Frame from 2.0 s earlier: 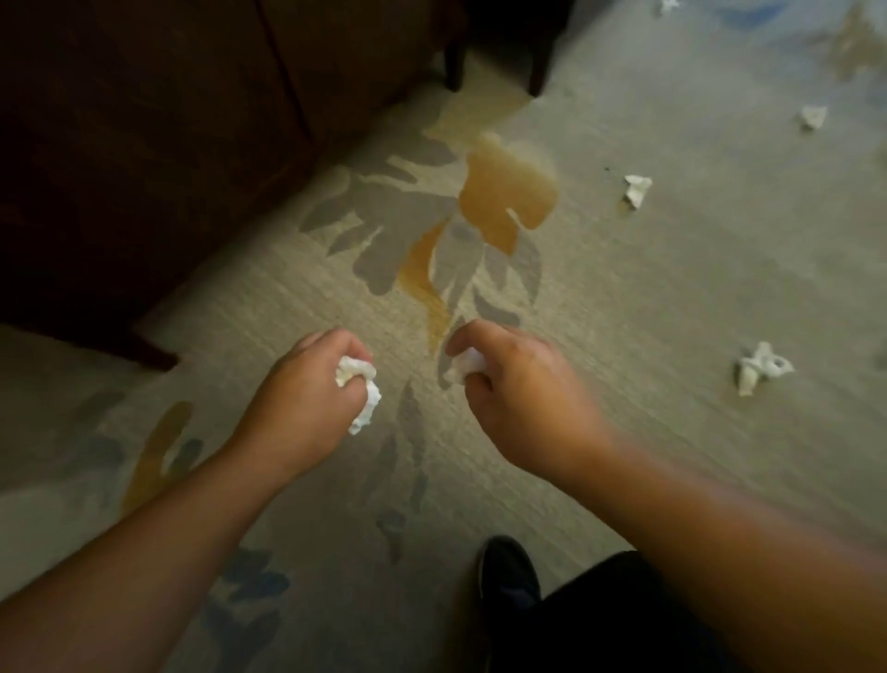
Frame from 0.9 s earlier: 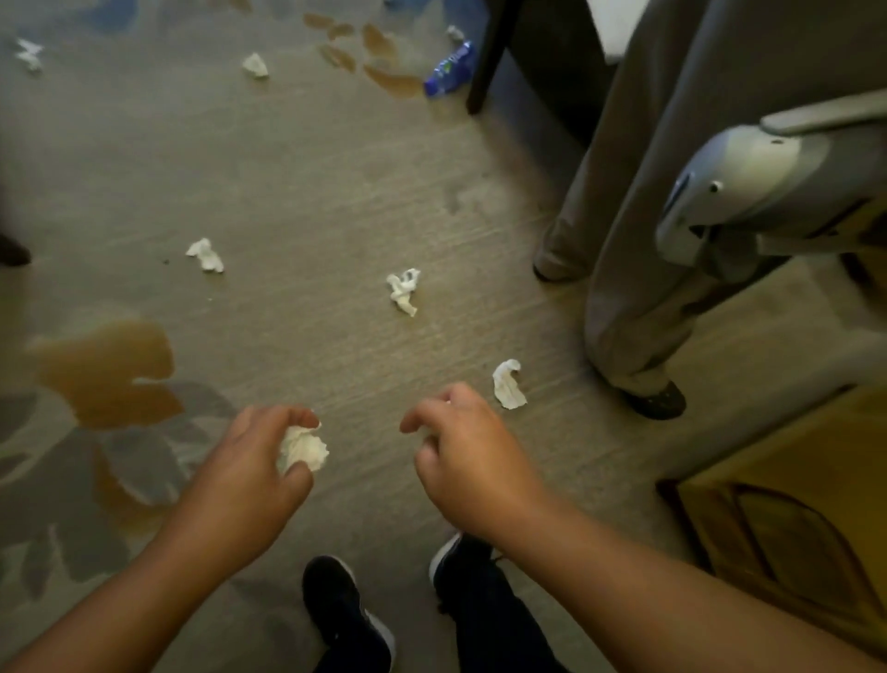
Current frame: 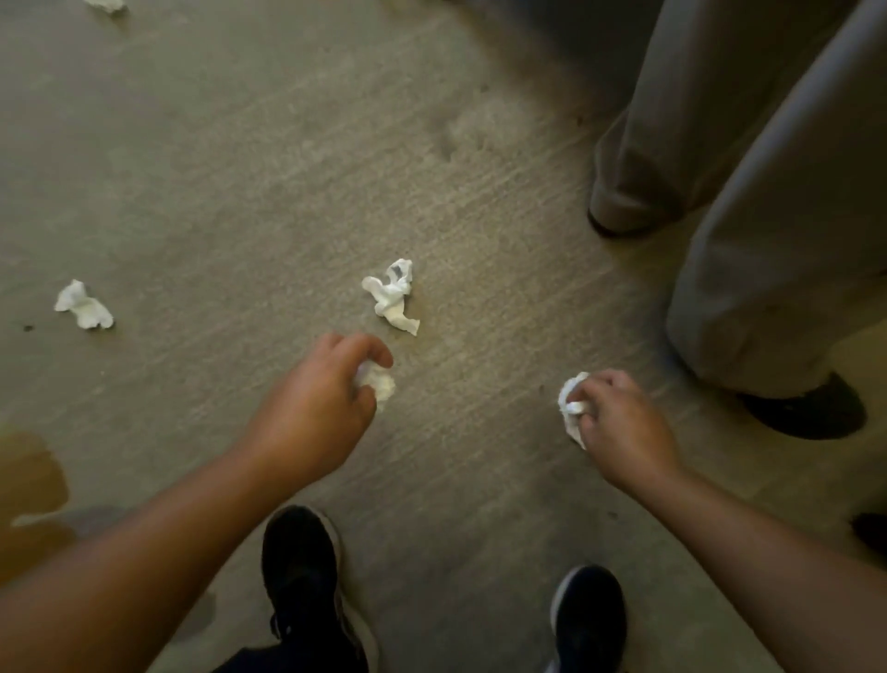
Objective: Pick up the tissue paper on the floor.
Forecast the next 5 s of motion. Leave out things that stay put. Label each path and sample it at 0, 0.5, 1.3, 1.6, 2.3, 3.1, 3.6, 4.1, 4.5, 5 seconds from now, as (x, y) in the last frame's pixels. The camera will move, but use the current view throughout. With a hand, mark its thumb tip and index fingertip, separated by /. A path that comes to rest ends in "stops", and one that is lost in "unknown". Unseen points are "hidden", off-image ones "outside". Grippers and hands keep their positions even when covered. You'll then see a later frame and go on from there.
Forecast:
crumpled white tissue wad: (376, 383) (383, 358) (230, 307) (165, 286) (89, 293) outside outside outside outside outside
crumpled white tissue wad: (577, 408) (556, 417) (433, 315) (258, 231) (52, 102) outside outside outside outside outside
curled white tissue: (571, 402) (577, 399) (437, 334) hidden hidden hidden hidden hidden hidden hidden
twisted white tissue: (392, 294) (392, 294) (383, 308) (188, 298) hidden hidden hidden hidden hidden hidden
left hand: (374, 382)/(395, 355) (380, 361)/(400, 347) (372, 297)/(389, 277) (155, 291)/(164, 271) (87, 293)/(81, 287) outside outside outside outside outside
right hand: (580, 420)/(569, 412) (562, 422)/(556, 419) (439, 315)/(428, 309) (270, 236)/(244, 227) (53, 107)/(28, 99) outside outside outside outside outside

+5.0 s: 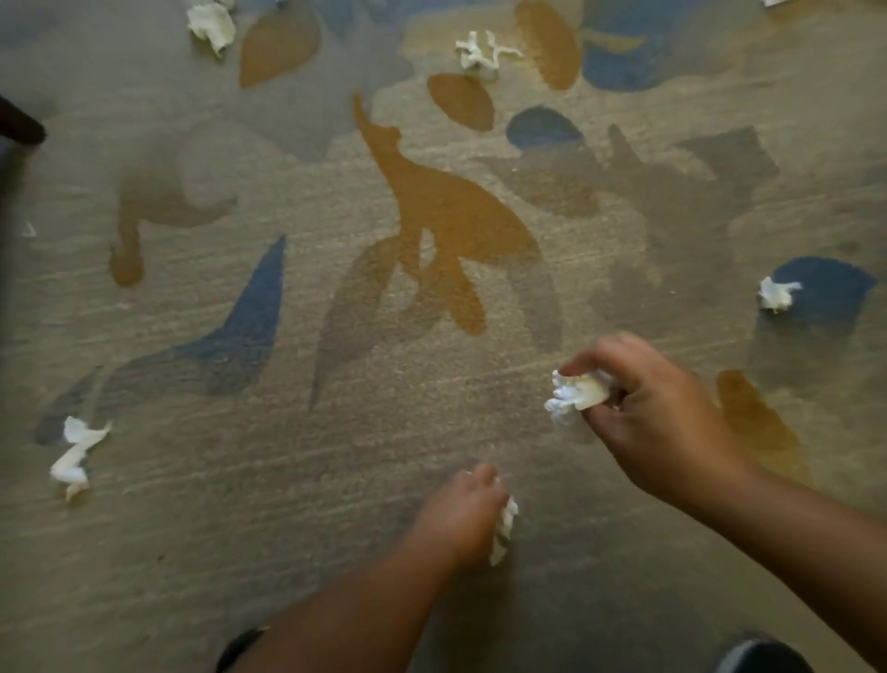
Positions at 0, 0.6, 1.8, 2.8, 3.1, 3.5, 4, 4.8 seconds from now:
crumpled white tissue wad: (504, 530) (105, 426) (532, 284) (885, 204) (118, 443) (195, 480) outside (821, 327)
crumpled white tissue wad: (577, 394) (330, 331) (809, 277) outside (748, 246) (770, 270) outside outside
small twisted white tissue: (76, 455) (111, 405) hidden hidden hidden hidden hidden hidden
small white tissue ball: (778, 294) (778, 294) (778, 294) (778, 294) (778, 294) (778, 294) (778, 294) (809, 313)
left hand: (491, 536)/(501, 505) (93, 423)/(95, 410) (513, 277)/(533, 254) (843, 203)/outside (93, 470)/(56, 452) (162, 497)/(123, 515) outside (815, 315)/(813, 306)
right hand: (577, 405)/(563, 386) (331, 335)/(307, 314) (802, 282)/(810, 241) outside (715, 232)/(753, 167) (739, 266)/(762, 211) outside outside

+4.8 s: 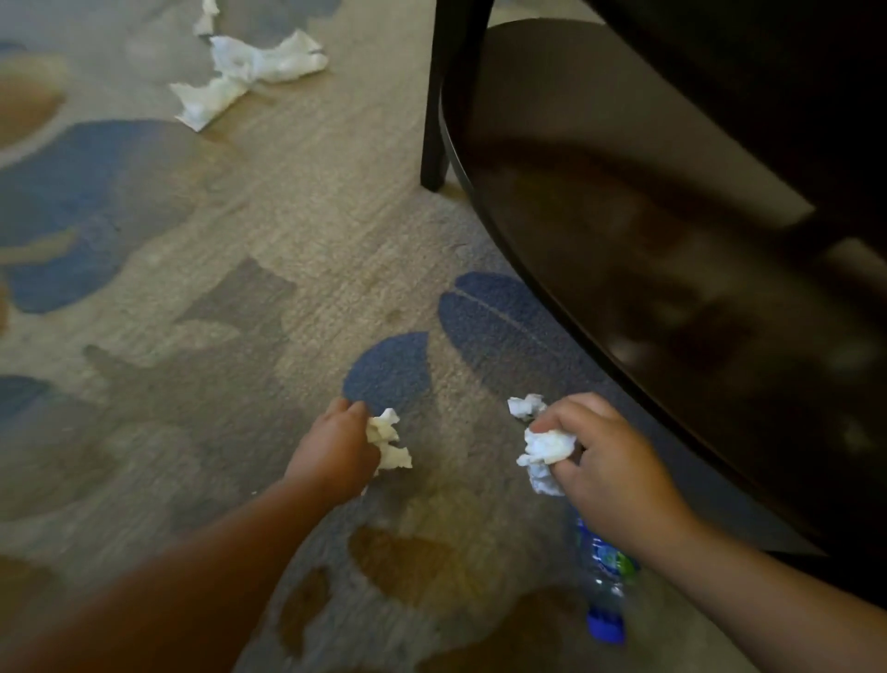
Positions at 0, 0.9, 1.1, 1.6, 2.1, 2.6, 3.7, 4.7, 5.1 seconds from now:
crumpled white tissue wad: (387, 441) (381, 440) (388, 371) hidden hidden hidden hidden hidden hidden
crumpled white tissue wad: (546, 457) (478, 431) (487, 406) hidden hidden hidden hidden hidden hidden
small white tissue ball: (525, 407) (476, 421) hidden hidden hidden hidden hidden hidden hidden
left hand: (371, 439)/(371, 423) (364, 437)/(377, 426) (378, 371)/(392, 346) unknown
right hand: (551, 461)/(532, 450) (483, 441)/(474, 423) (486, 397)/(472, 384) unknown

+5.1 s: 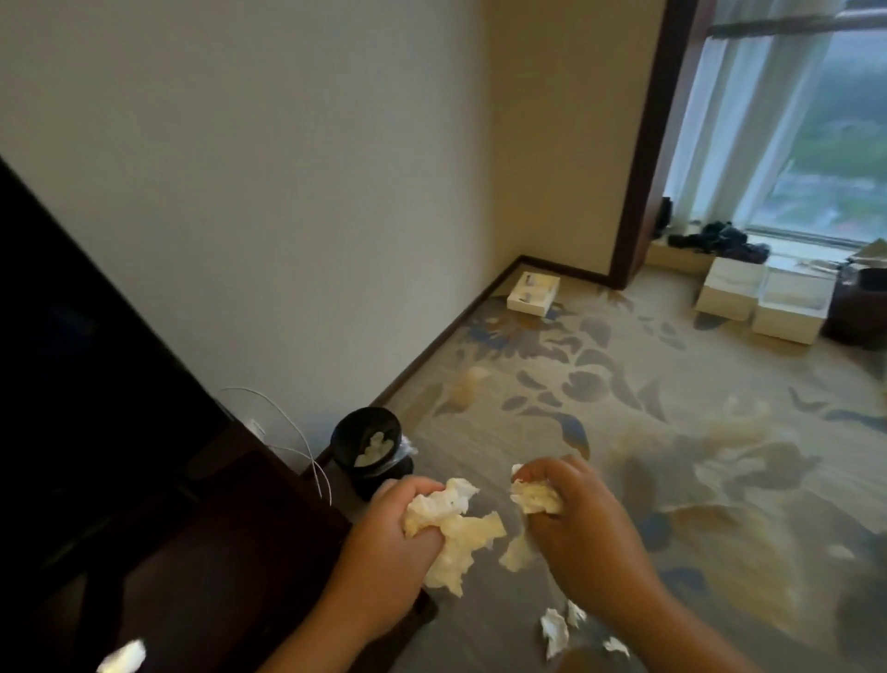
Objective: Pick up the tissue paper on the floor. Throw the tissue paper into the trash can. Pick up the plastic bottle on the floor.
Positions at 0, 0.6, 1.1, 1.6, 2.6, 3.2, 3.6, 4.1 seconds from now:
crumpled white tissue wad: (452, 529) (369, 369) (353, 387) (366, 355) hidden hidden hidden hidden
crumpled white tissue wad: (531, 506) (394, 355) (362, 374) hidden hidden hidden hidden hidden
left hand: (445, 522)/(457, 495) (362, 367)/(362, 361) (350, 382)/(335, 376) (369, 352)/(362, 342) outside unknown
right hand: (519, 499)/(508, 476) (397, 354)/(386, 345) (362, 379)/(358, 361) (391, 331)/(391, 317) outside unknown

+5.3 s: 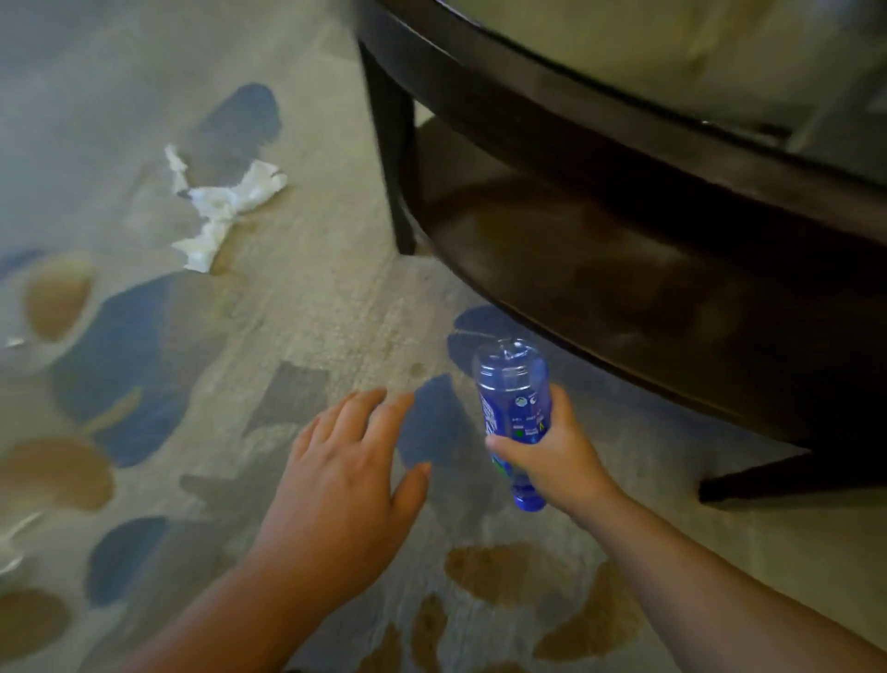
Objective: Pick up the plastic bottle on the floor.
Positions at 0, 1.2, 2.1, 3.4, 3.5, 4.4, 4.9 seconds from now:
blue plastic bottle: (514, 416) hidden hidden outside outside outside (37, 18)
shredded white tissue: (11, 548) (11, 548) (11, 548) outside outside (43, 343) (133, 217)

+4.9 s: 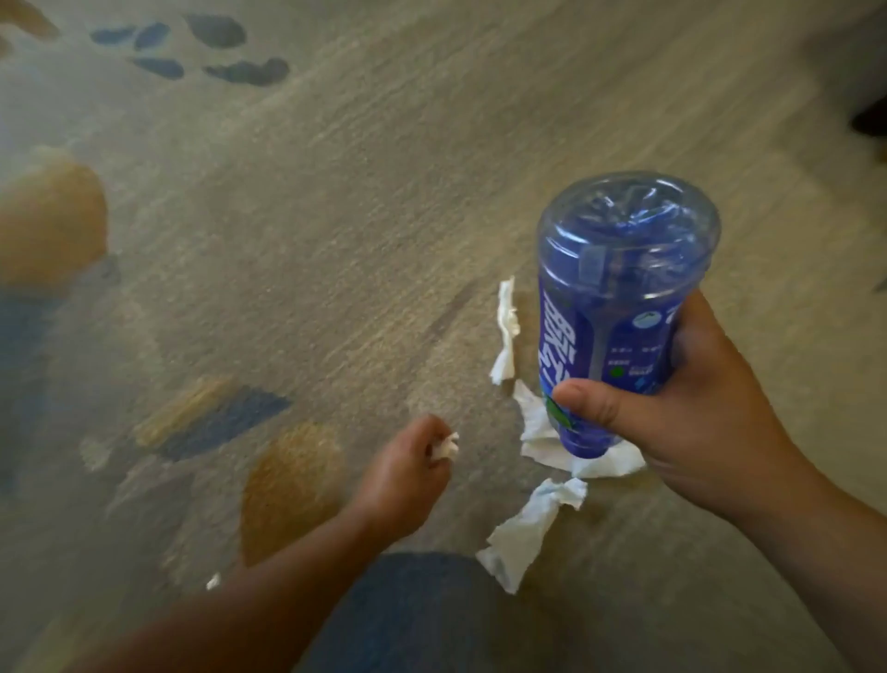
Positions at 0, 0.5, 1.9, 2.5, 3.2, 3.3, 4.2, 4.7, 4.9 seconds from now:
blue plastic bottle: (617, 308) (776, 350) (468, 345) (884, 384) outside outside hidden hidden hidden
folded white tissue: (528, 533) (531, 520) (277, 489) hidden hidden hidden hidden hidden hidden
large white tissue: (571, 441) (571, 441) (571, 441) (609, 428) (528, 333) (531, 338) hidden hidden hidden
thin white tissue strip: (506, 330) (506, 330) (506, 330) (506, 330) (512, 300) (516, 313) hidden hidden hidden
left hand: (451, 452)/(460, 441) (520, 527)/(533, 516) (287, 471)/(285, 463) (603, 460)/(631, 413) (531, 362)/(527, 336) (532, 355)/(530, 334) unknown
right hand: (567, 393)/(593, 281) (730, 425)/(745, 328) (431, 441)/(458, 315) (828, 455)/(833, 358) outside/(885, 340) (870, 432)/outside unknown

